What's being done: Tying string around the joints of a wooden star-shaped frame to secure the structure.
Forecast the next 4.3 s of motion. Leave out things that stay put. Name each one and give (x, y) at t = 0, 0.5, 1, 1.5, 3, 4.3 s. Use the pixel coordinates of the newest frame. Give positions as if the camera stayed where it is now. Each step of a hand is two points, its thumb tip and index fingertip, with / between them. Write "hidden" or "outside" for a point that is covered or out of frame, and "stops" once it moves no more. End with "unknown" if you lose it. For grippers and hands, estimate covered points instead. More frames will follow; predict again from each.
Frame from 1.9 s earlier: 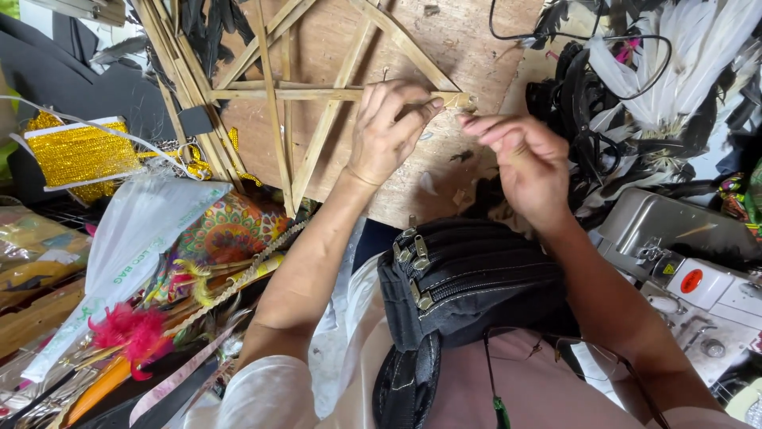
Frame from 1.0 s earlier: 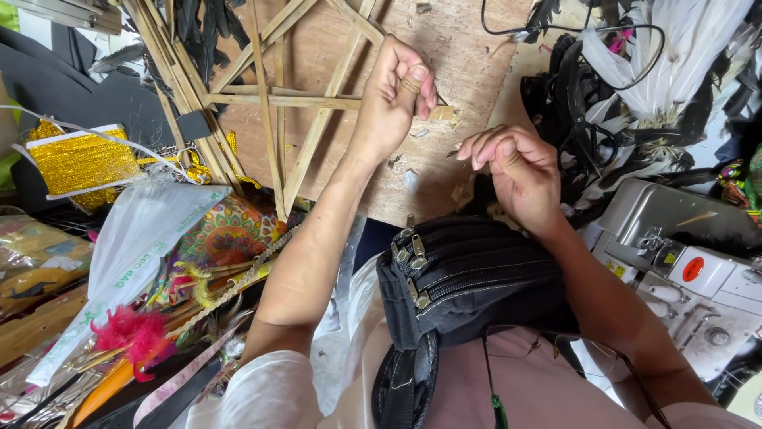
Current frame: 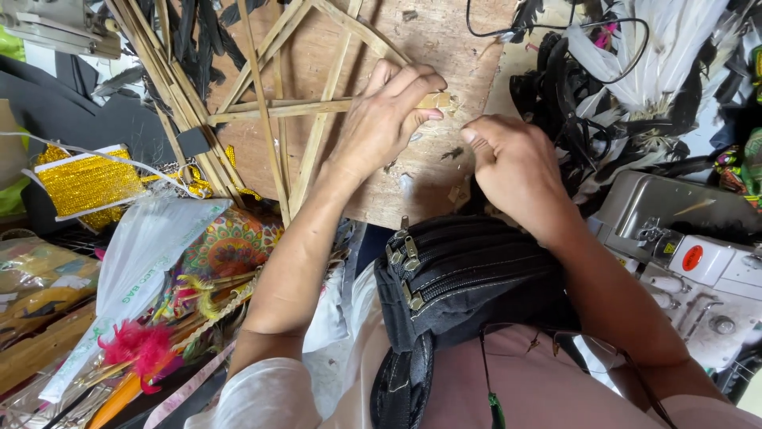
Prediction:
wooden star-shaped frame: (316, 66) (308, 67) (306, 78) (303, 89) (314, 119) (297, 94)
thin pale string: (456, 112) (447, 114) (441, 134) (436, 149) hidden (435, 140)
left hand: (438, 110)/(441, 85) (428, 121)/(433, 87) (422, 143)/(430, 116) (412, 148)/(429, 129) (402, 160)/(402, 161) (380, 122)/(382, 121)
right hand: (490, 148)/(462, 133) (468, 131)/(463, 148) (490, 120)/(466, 128) (466, 113)/(455, 128) (448, 59)/(448, 85) (467, 155)/(463, 163)

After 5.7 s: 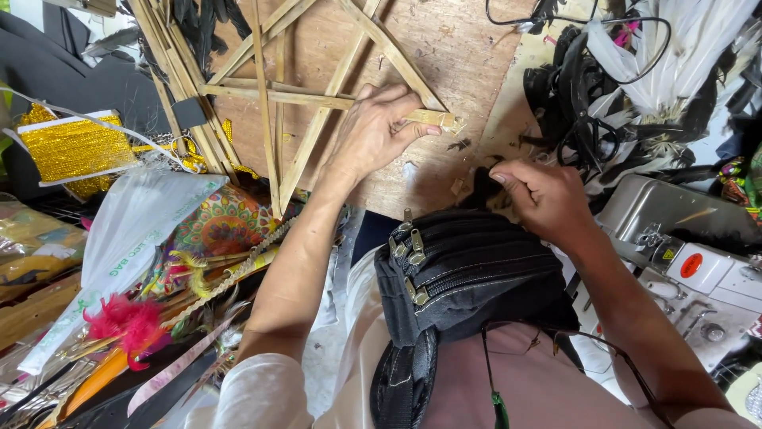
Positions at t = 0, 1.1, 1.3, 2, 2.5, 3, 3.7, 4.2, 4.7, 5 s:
wooden star-shaped frame: (321, 60) (313, 61) (311, 64) (305, 63) (306, 73) (307, 79) stops
thin pale string: (464, 136) (468, 124) (462, 122) (456, 117) (439, 148) (442, 163) (436, 169) (421, 155) (395, 174) (405, 158)
left hand: (439, 132)/(419, 118) (432, 138)/(409, 116) (426, 145)/(414, 116) (423, 137)/(392, 124) (419, 161)/(410, 134) (417, 156)/(410, 151) (402, 156)/(397, 165) (406, 141)/(402, 152) (397, 140)/(390, 158) (396, 128)/(392, 145)
right hand: (497, 170)/(486, 170) (514, 100)/(508, 101) (497, 85)/(491, 89) (495, 80)/(487, 89) (434, 97)/(423, 100) (423, 138)/(426, 138) (439, 130)/(435, 126) (401, 109)/(387, 118) (498, 3)/outside (426, 103)/(418, 116)

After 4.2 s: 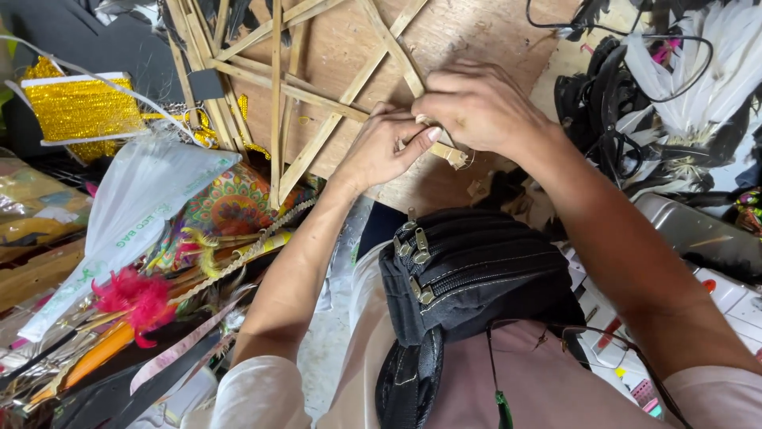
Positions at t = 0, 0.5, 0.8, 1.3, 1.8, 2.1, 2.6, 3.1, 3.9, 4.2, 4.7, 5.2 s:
wooden star-shaped frame: (337, 62) (336, 69) (337, 65) (338, 64) (341, 57) (341, 59) (335, 54) (354, 57) (350, 21) (351, 15) (346, 13) (341, 17)
thin pale string: (460, 155) (446, 176) (459, 160) (459, 160) (459, 160) (459, 160) (458, 147) (483, 157) (623, 152) (604, 165) (515, 152) (529, 180)
left hand: (439, 138)/(431, 148) (426, 135)/(415, 153) (428, 123)/(420, 140) (413, 116)/(436, 135) (388, 75)/(379, 101) (410, 77)/(385, 101) (407, 69)/(393, 73) (455, 158)/(439, 127) (460, 71)/(463, 48) (466, 64)/(464, 47) (474, 51)/(462, 32) (469, 58)/(461, 41)
right hand: (435, 104)/(419, 112) (556, 4)/outside (460, 100)/(448, 113) (444, 97)/(429, 124) (455, 97)/(433, 91) (463, 89)/(435, 104) (457, 129)/(459, 108) (485, 167)/(473, 160) (694, 213)/(666, 212) (666, 155)/(655, 160) (506, 177)/(523, 198) (523, 199)/(552, 229)

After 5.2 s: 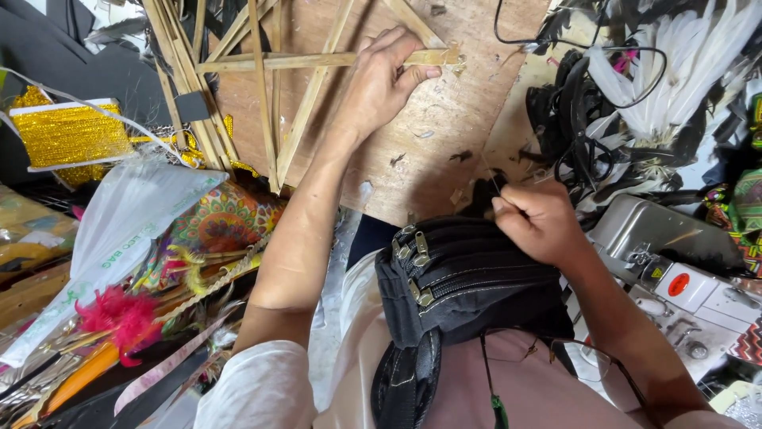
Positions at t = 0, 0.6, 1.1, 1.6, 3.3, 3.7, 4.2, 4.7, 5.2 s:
wooden star-shaped frame: (319, 36) (316, 49) (316, 50) (317, 55) (343, 70) stops
thin pale string: (493, 176) (506, 153) (527, 106) (496, 84) (465, 121) (462, 130) (454, 128) (455, 140) (461, 134)
left hand: (442, 70)/(434, 55) (436, 87)/(432, 71) (434, 96)/(433, 76) (426, 127)/(422, 95) (453, 102)/(457, 116) (450, 104)/(453, 116) (434, 117)/(445, 113) (441, 157)/(456, 120) (435, 128)/(446, 136)
right hand: (499, 200)/(528, 227) (558, 165)/(592, 218) (582, 100)/(633, 159) (577, 28)/(604, 83) (622, 44)/(699, 35) (463, 144)/(469, 133) (455, 131)/(452, 134) (452, 136)/(450, 141) (459, 152)/(464, 145)

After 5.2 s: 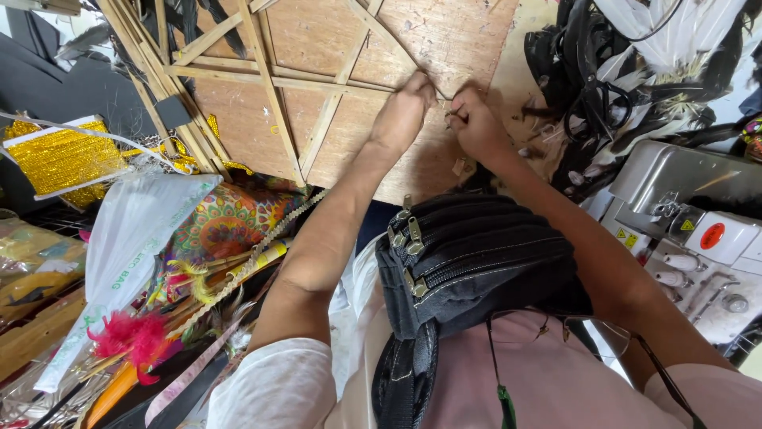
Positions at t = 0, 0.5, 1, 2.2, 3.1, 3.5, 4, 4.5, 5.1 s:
left hand: (420, 97)/(434, 103) (428, 94)/(438, 76) (452, 104)/(451, 107) (434, 102)/(447, 103) (445, 108)/(449, 107) (442, 100)/(445, 106) (442, 98)/(445, 105) (443, 100)/(444, 107) (448, 105)/(449, 102)
right hand: (451, 118)/(455, 110) (454, 118)/(451, 122) (452, 97)/(451, 100) (447, 104)/(449, 108) (450, 94)/(452, 104) (440, 105)/(442, 107) (449, 101)/(448, 104) (443, 115)/(452, 109) (449, 91)/(452, 100)

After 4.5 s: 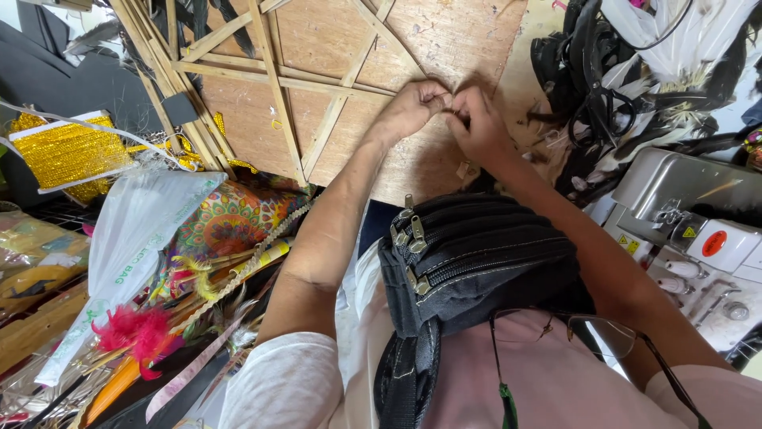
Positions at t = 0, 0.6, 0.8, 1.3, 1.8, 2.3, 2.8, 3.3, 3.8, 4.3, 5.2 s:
thin pale string: (450, 108) (454, 105) (452, 103) (453, 105) (449, 107) (442, 113) (450, 103) (451, 100) (450, 96) (449, 105) (465, 100)
left hand: (449, 102)/(450, 109) (454, 107)/(455, 104) (430, 100)/(440, 119) (445, 105)/(449, 107) (449, 99)/(452, 98) (428, 123)/(432, 122) (437, 92)/(443, 101) (445, 95)/(446, 99) (415, 99)/(447, 83) (434, 106)/(434, 110) (456, 101)/(468, 95)
right hand: (449, 117)/(458, 111) (455, 93)/(458, 102) (465, 110)/(457, 100) (473, 100)/(463, 102) (455, 106)/(455, 107) (461, 97)/(465, 100) (459, 83)/(459, 84) (455, 95)/(456, 99) (459, 86)/(463, 92) (459, 88)/(464, 92) (472, 83)/(472, 91)

